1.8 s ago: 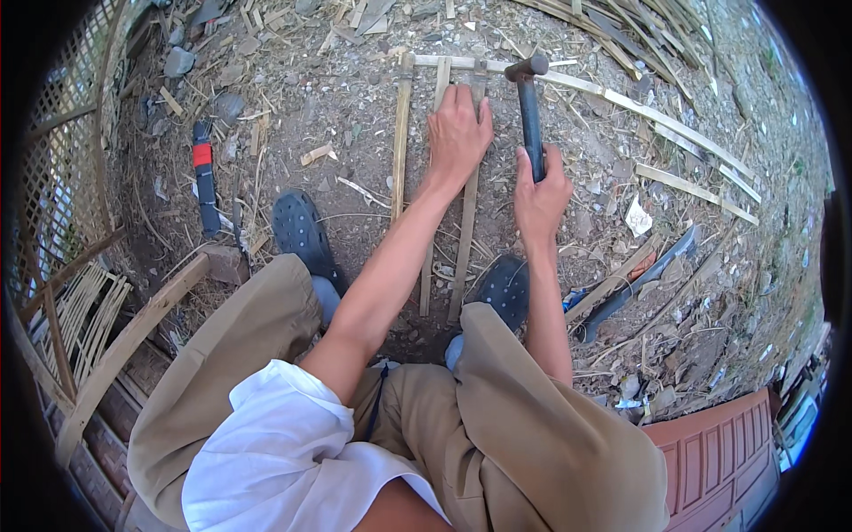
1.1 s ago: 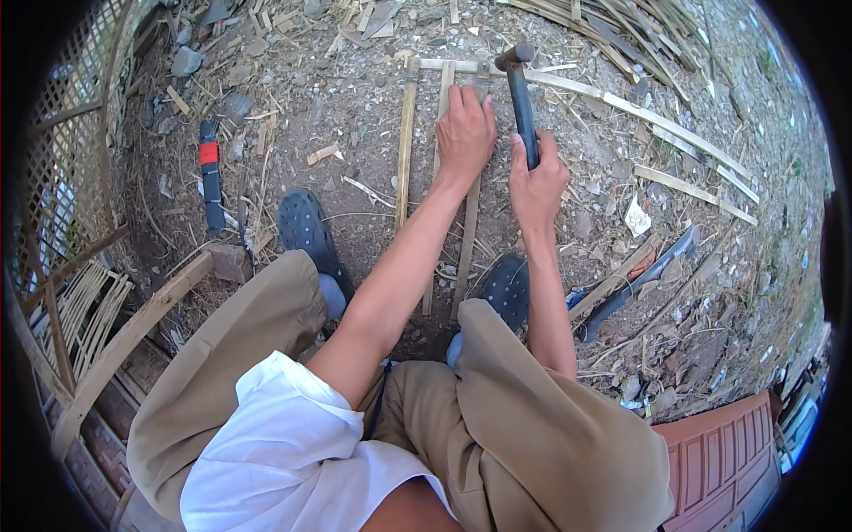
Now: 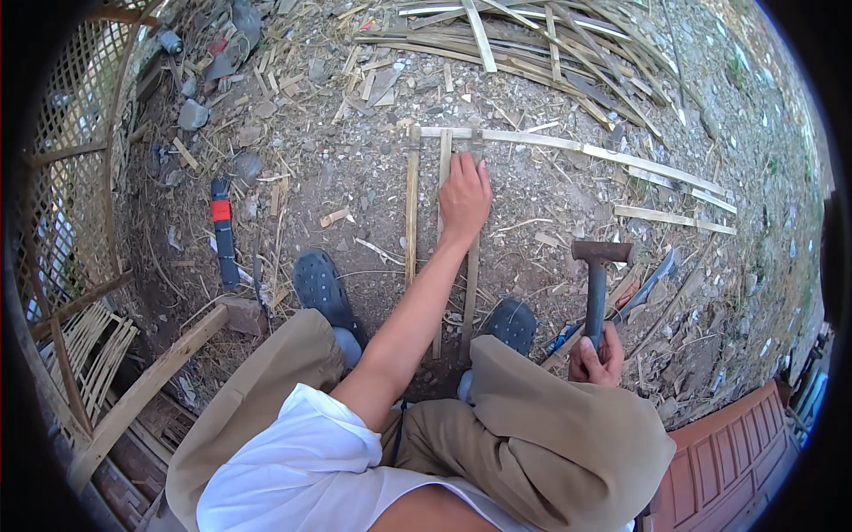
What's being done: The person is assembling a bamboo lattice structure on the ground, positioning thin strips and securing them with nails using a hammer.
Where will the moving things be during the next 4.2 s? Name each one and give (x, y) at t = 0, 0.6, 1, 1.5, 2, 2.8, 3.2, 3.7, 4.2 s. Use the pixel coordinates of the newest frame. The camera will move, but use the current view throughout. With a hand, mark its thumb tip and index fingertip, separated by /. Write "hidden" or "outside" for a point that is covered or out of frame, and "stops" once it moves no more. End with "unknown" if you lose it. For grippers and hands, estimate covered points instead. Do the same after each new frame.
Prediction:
hammer with dark handle: (596, 293) (504, 153) (503, 154) (507, 148) (505, 156) (510, 155) (499, 159) (506, 160) (518, 153)
right hand: (580, 334)/(586, 332) (515, 181)/(524, 187) (509, 184)/(518, 189) (506, 180)/(518, 185) (509, 185)/(520, 190) (509, 188)/(521, 194) (506, 184)/(518, 192) (508, 192)/(516, 200) (521, 180)/(523, 195)

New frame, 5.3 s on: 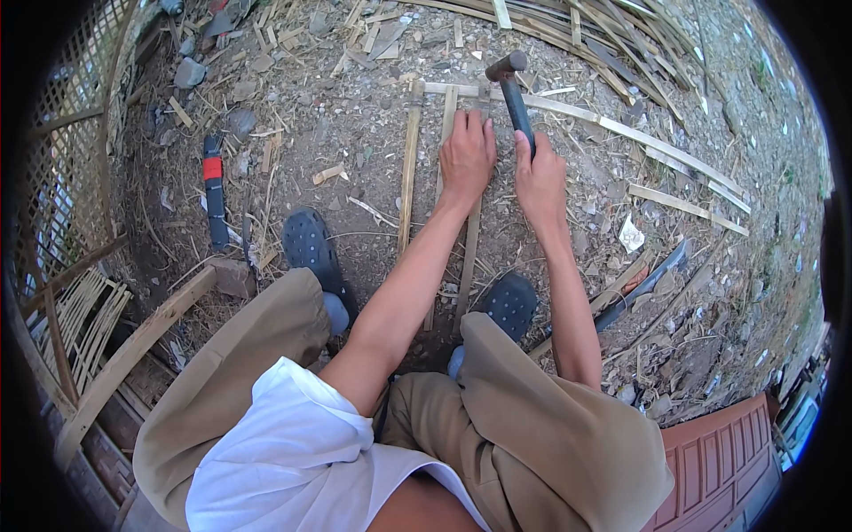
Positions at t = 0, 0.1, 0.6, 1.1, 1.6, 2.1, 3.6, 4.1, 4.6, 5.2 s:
hammer with dark handle: (516, 106) (515, 108) (519, 117) (496, 119) (506, 117) (524, 115) (544, 198) (535, 203) stops
left hand: (490, 122)/(480, 122) (490, 122)/(480, 123) (490, 123)/(481, 121) (489, 126)/(479, 125) (492, 125)/(481, 126) (490, 123)/(480, 124) (483, 108)/(471, 82) (484, 97)/(470, 89) (480, 93)/(479, 84) (478, 93)/(478, 83)
right hand: (519, 134)/(524, 148) (517, 135)/(523, 149) (517, 146)/(528, 156) (503, 152)/(517, 161) (511, 146)/(525, 154) (522, 145)/(534, 157) (546, 221)/(557, 231) (540, 230)/(554, 233) stops

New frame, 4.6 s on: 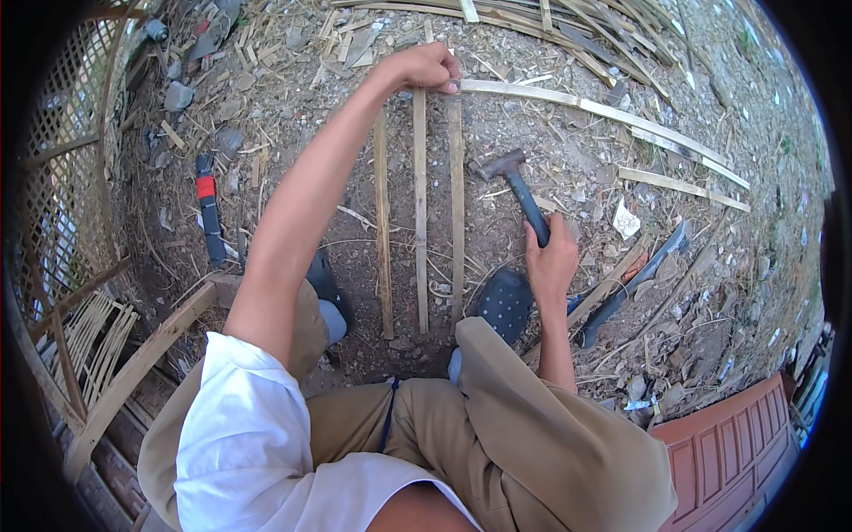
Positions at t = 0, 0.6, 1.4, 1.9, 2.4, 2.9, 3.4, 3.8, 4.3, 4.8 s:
hammer with dark handle: (524, 198) (523, 198) (517, 237) stops
long curved bamboo strip: (579, 102) (576, 100) (577, 103) (571, 99) (572, 100) (577, 102) (571, 100) (564, 99) stops
left hand: (454, 91)/(453, 82) (453, 91)/(452, 81) (430, 88)/(441, 78) (424, 90)/(433, 78) (425, 77)/(439, 67) (453, 87)/(450, 78) (456, 96)/(444, 81) (446, 96)/(437, 86) (443, 92)/(438, 86) (438, 93)/(436, 85)
right hand: (531, 226)/(546, 226) (529, 225)/(543, 225) (522, 268)/(532, 258) (521, 268)/(531, 259) (526, 265)/(536, 254) (458, 223)/(463, 219) (508, 233)/(514, 218) (556, 218)/(563, 211) (637, 172)/(635, 156) (628, 164)/(628, 147)

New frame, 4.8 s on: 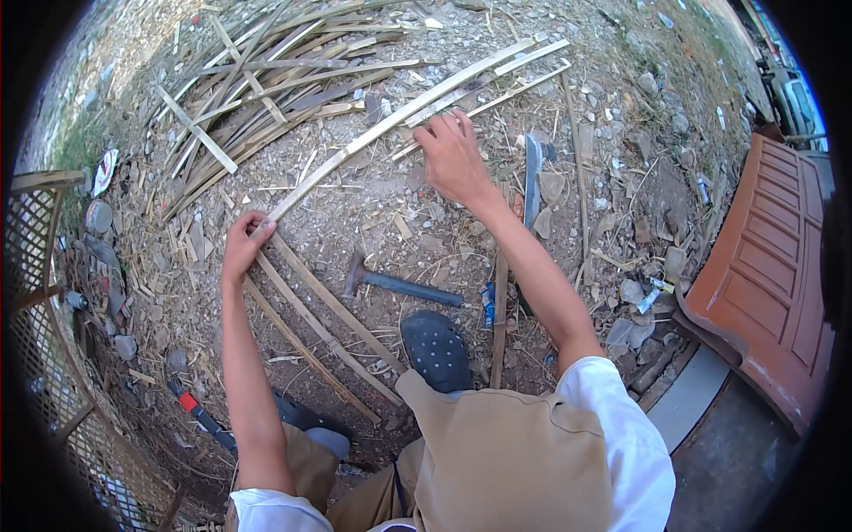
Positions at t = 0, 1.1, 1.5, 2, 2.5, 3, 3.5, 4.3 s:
hammer with dark handle: (402, 286) (402, 286) (402, 286) (402, 286) (402, 286) (402, 286) (419, 279) (468, 233)
short pale bamboo strip: (485, 106) (451, 167) stops
bamboo strip with gray patch: (486, 78) (487, 77) (485, 84) (426, 231) (364, 280) (394, 272) (431, 260) (426, 265)
left hand: (273, 226)/(269, 221) (269, 226)/(264, 222) (271, 226)/(265, 222) (275, 220)/(271, 216) (279, 215)/(282, 206) (264, 222)/(260, 213) (389, 270)/(389, 240) (340, 225)/(334, 206)
right hand: (433, 149)/(420, 137) (437, 113)/(426, 107) (424, 134)/(419, 124) (304, 214)/(314, 206) (295, 215)/(292, 222) (327, 220)/(328, 216) (394, 164)/(377, 197) (379, 173)/(371, 181)

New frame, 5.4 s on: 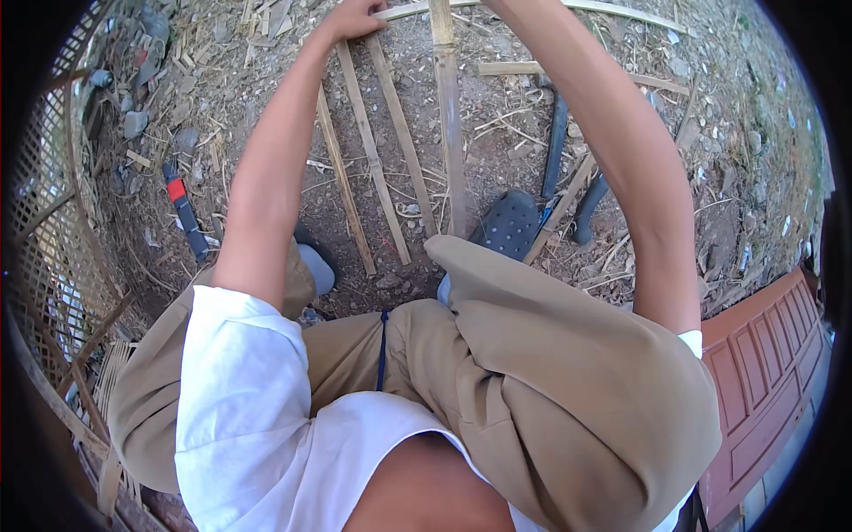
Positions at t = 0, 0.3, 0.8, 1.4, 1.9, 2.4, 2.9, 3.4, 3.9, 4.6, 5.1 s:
bamboo strip with gray patch: (450, 113) (435, 93) (412, 100) (414, 107) (413, 112) (402, 120) (399, 117) (403, 115) (416, 111) stops
long curved bamboo strip: (575, 4) outside outside outside outside outside outside outside outside stops
left hand: (372, 27)/(370, 18) (381, 25)/(384, 13) outside outside/(374, 2) (385, 0)/(372, 11) outside/(365, 8) outside/(359, 6) outside/(364, 10) (392, 4)/(378, 12) (387, 3)/(375, 8) (394, 4)/(379, 10)
right hand: outside outside (385, 17)/(387, 5) (388, 22)/(391, 13) (415, 57)/(414, 43) (505, 221)/(497, 207) (481, 210)/(474, 200) (507, 211)/(499, 193) (457, 133)/(455, 126) (480, 181)/(475, 173) (414, 62)/(410, 59)

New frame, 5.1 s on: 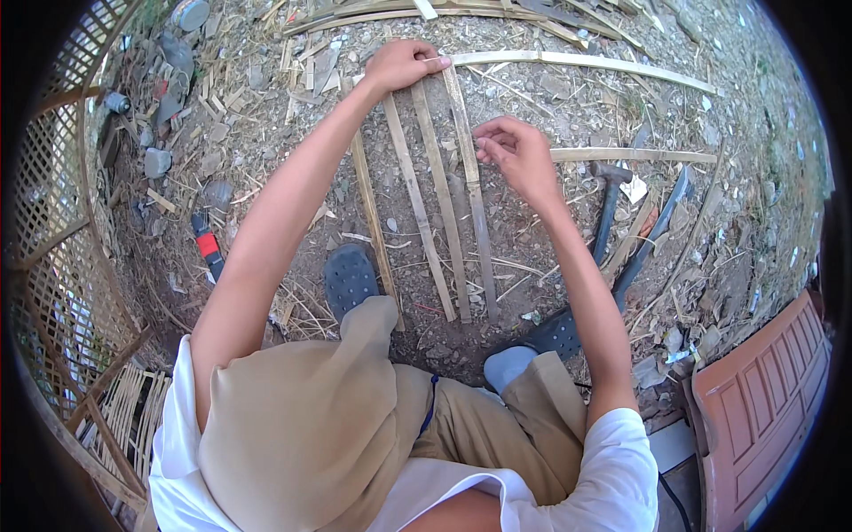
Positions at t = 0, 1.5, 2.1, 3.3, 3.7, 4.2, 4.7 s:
left hand: (450, 65)/(431, 68) (438, 64)/(433, 55) stops
right hand: (478, 140)/(473, 135) (446, 63)/(449, 54) (447, 66)/(456, 47) (444, 92)/(451, 69) (441, 89)/(450, 67) stops

